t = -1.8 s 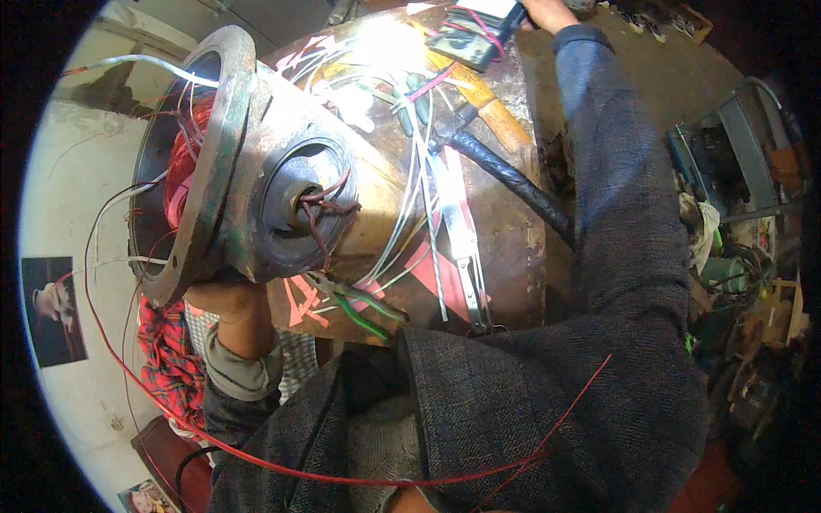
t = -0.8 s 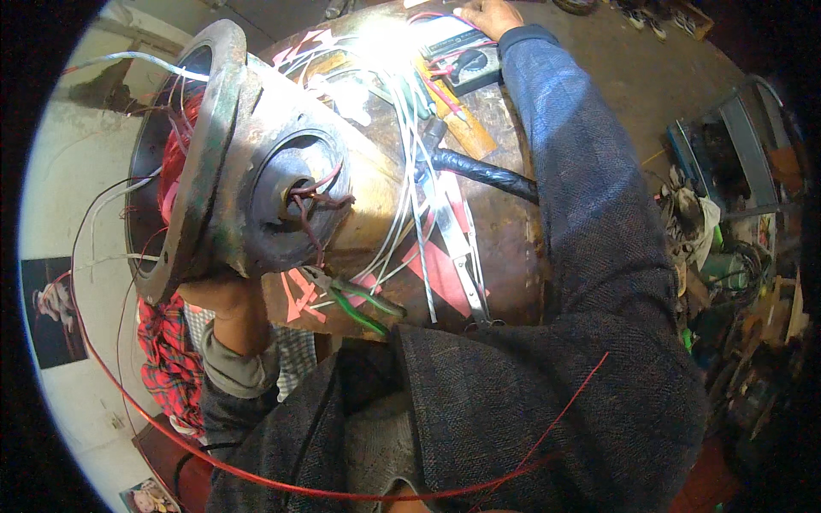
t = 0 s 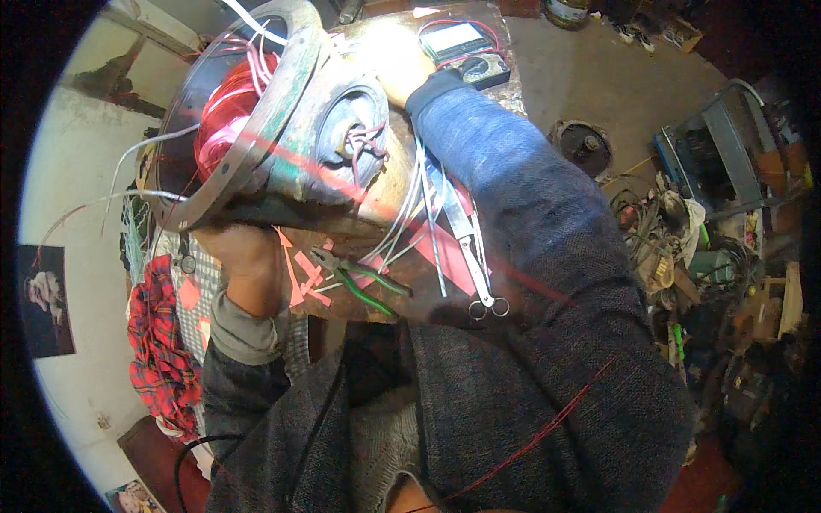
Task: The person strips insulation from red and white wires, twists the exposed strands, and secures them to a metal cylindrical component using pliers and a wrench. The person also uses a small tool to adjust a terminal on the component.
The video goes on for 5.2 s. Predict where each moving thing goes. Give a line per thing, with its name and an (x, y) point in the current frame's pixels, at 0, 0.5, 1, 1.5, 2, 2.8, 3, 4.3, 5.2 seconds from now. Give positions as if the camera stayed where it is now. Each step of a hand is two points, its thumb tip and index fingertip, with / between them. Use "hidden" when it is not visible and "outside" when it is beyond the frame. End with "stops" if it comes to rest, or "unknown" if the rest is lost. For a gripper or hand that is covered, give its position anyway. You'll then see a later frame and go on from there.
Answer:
metal motor housing with copper windings: (269, 128) (237, 209) (197, 273) stops
small metal scraping blade: hidden (556, 65) (611, 213) (673, 253) hidden (115, 145) (113, 107) hidden hidden
white-sleeved red wire leads: (244, 15) (244, 15) (244, 15) (244, 15) (186, 64) (252, 87) (248, 91) (274, 160) (329, 119)
left hand: (190, 195)/(221, 158) (198, 175)/(203, 136) (209, 210)/(184, 183) (151, 233)/(147, 197) (95, 128)/(114, 86) (132, 101)/(163, 71) (130, 117)/(157, 84) (143, 147)/(153, 136) (140, 167)/(136, 140)
right hand: (363, 57)/(365, 41) (539, 101)/(537, 101) (588, 230)/(588, 227) (697, 252)/(688, 229) unknown

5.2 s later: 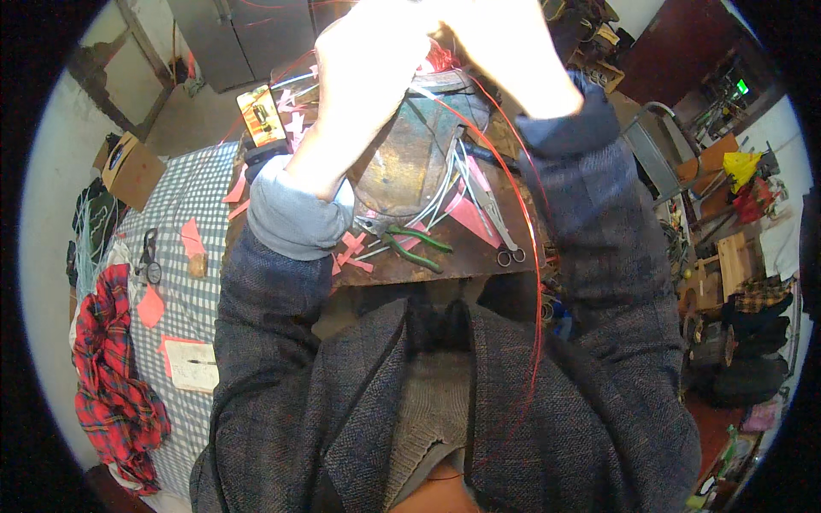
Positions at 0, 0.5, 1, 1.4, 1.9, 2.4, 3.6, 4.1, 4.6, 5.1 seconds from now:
white-sleeved red wire leads: (430, 96) (403, 95) (401, 79) (397, 77) (405, 77) (405, 78) (438, 99) (437, 101) (436, 100) (431, 97)
left hand: (419, 32)/(423, 17) (401, 26)/(394, 28) (393, 20)/(390, 28) (396, 23)/(392, 28) (397, 20)/(396, 22) (397, 18)/(398, 18) (435, 50)/(425, 25) (432, 51)/(422, 28) (434, 43)/(451, 22) (420, 40)/(432, 16)
right hand: outside outside outside outside outside outside (446, 9)/(447, 18) outside outside/(474, 7) (445, 17)/(445, 16)

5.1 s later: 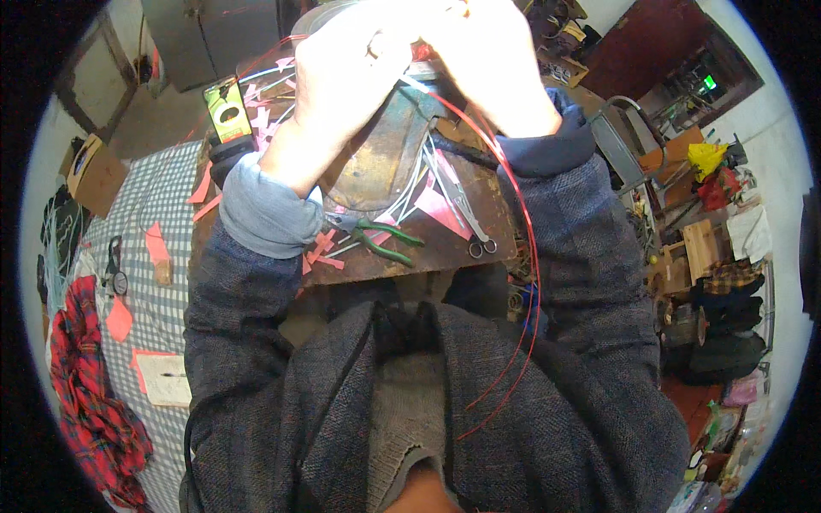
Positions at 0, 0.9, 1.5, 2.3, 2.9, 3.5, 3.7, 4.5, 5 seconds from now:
white-sleeved red wire leads: (417, 85) (422, 78) (436, 78) (414, 81) (419, 78) (424, 73) (423, 73) (417, 63) (422, 65)
left hand: (408, 27)/(422, 5) (390, 32)/(389, 24) (401, 28)/(416, 2) (409, 43)/(424, 12) (414, 47)/(431, 10) (416, 33)/(430, 8) (398, 42)/(409, 18) (401, 38)/(417, 10) (410, 33)/(419, 24)
right hand: (434, 6)/(433, 5) outside outside/(438, 8) outside (483, 45)/(485, 29) (446, 24)/(447, 4) (433, 35)/(434, 23) (436, 25)/(423, 6) (452, 35)/(449, 26)

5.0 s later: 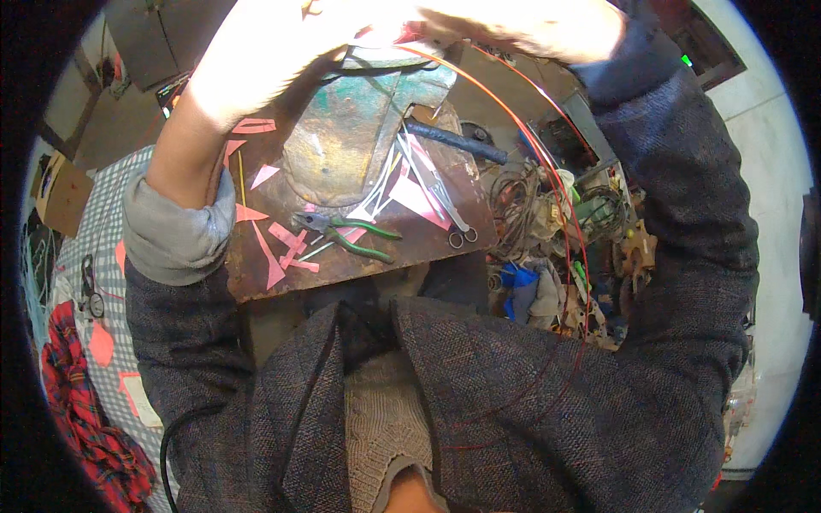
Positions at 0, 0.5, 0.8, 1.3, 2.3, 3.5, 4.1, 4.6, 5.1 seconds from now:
left hand: (387, 10)/outside (371, 5)/(368, 3) outside outside outside outside (373, 1)/outside (376, 6)/outside (376, 6)/outside
right hand: (440, 11)/(436, 1) outside outside/(390, 17) outside outside outside outside/(425, 1) (424, 18)/outside (425, 10)/outside

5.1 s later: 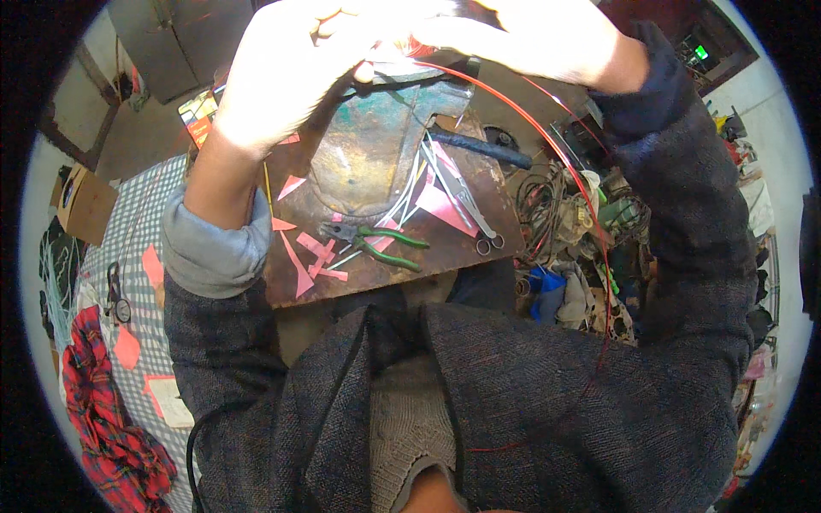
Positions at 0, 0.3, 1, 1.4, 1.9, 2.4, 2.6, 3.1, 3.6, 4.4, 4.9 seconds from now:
white-sleeved red wire leads: (417, 63) (413, 60) (415, 58) (416, 57) (419, 65) (416, 61) (420, 68) (386, 66) (389, 62) (390, 62) (385, 71)
left hand: (388, 21)/outside (389, 29)/outside (392, 17)/outside (398, 18)/(407, 1) (399, 20)/outside (401, 13)/outside (383, 6)/outside outside outside (352, 0)/outside (344, 2)/(343, 2)
right hand: (438, 23)/(433, 1) (492, 15)/(494, 6) (419, 22)/outside outside (429, 25)/(418, 9) (456, 26)/(460, 8) outside outside outside outside outside

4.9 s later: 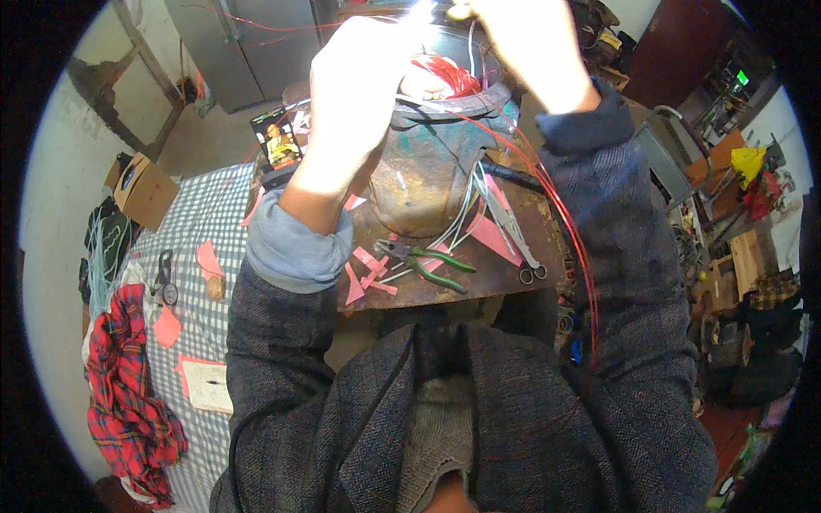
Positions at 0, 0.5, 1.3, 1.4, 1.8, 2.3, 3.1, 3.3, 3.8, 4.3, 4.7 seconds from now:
small metal scraping blade: hidden hidden hidden hidden hidden hidden hidden hidden (500, 34) (455, 45) hidden
white-sleeved red wire leads: (439, 108) (440, 105) (444, 104) (445, 102) (443, 103) (447, 101) (442, 102) (445, 106) (458, 103) (450, 99) (412, 116)
left hand: (404, 46)/(402, 46) (403, 46)/(410, 44) (404, 42)/(407, 45) (405, 41)/(408, 43) (402, 42)/(406, 43) (406, 42)/(410, 42) (401, 40)/(405, 43) (406, 42)/(408, 43) (404, 40)/(411, 39) (423, 59)/(439, 40) (435, 62)/(449, 47)
right hand: outside outside (433, 6)/(434, 6) outside outside/(440, 1) (437, 8)/(432, 28) outside (436, 15)/(436, 11) outside (458, 46)/(434, 43) (458, 54)/(460, 61)

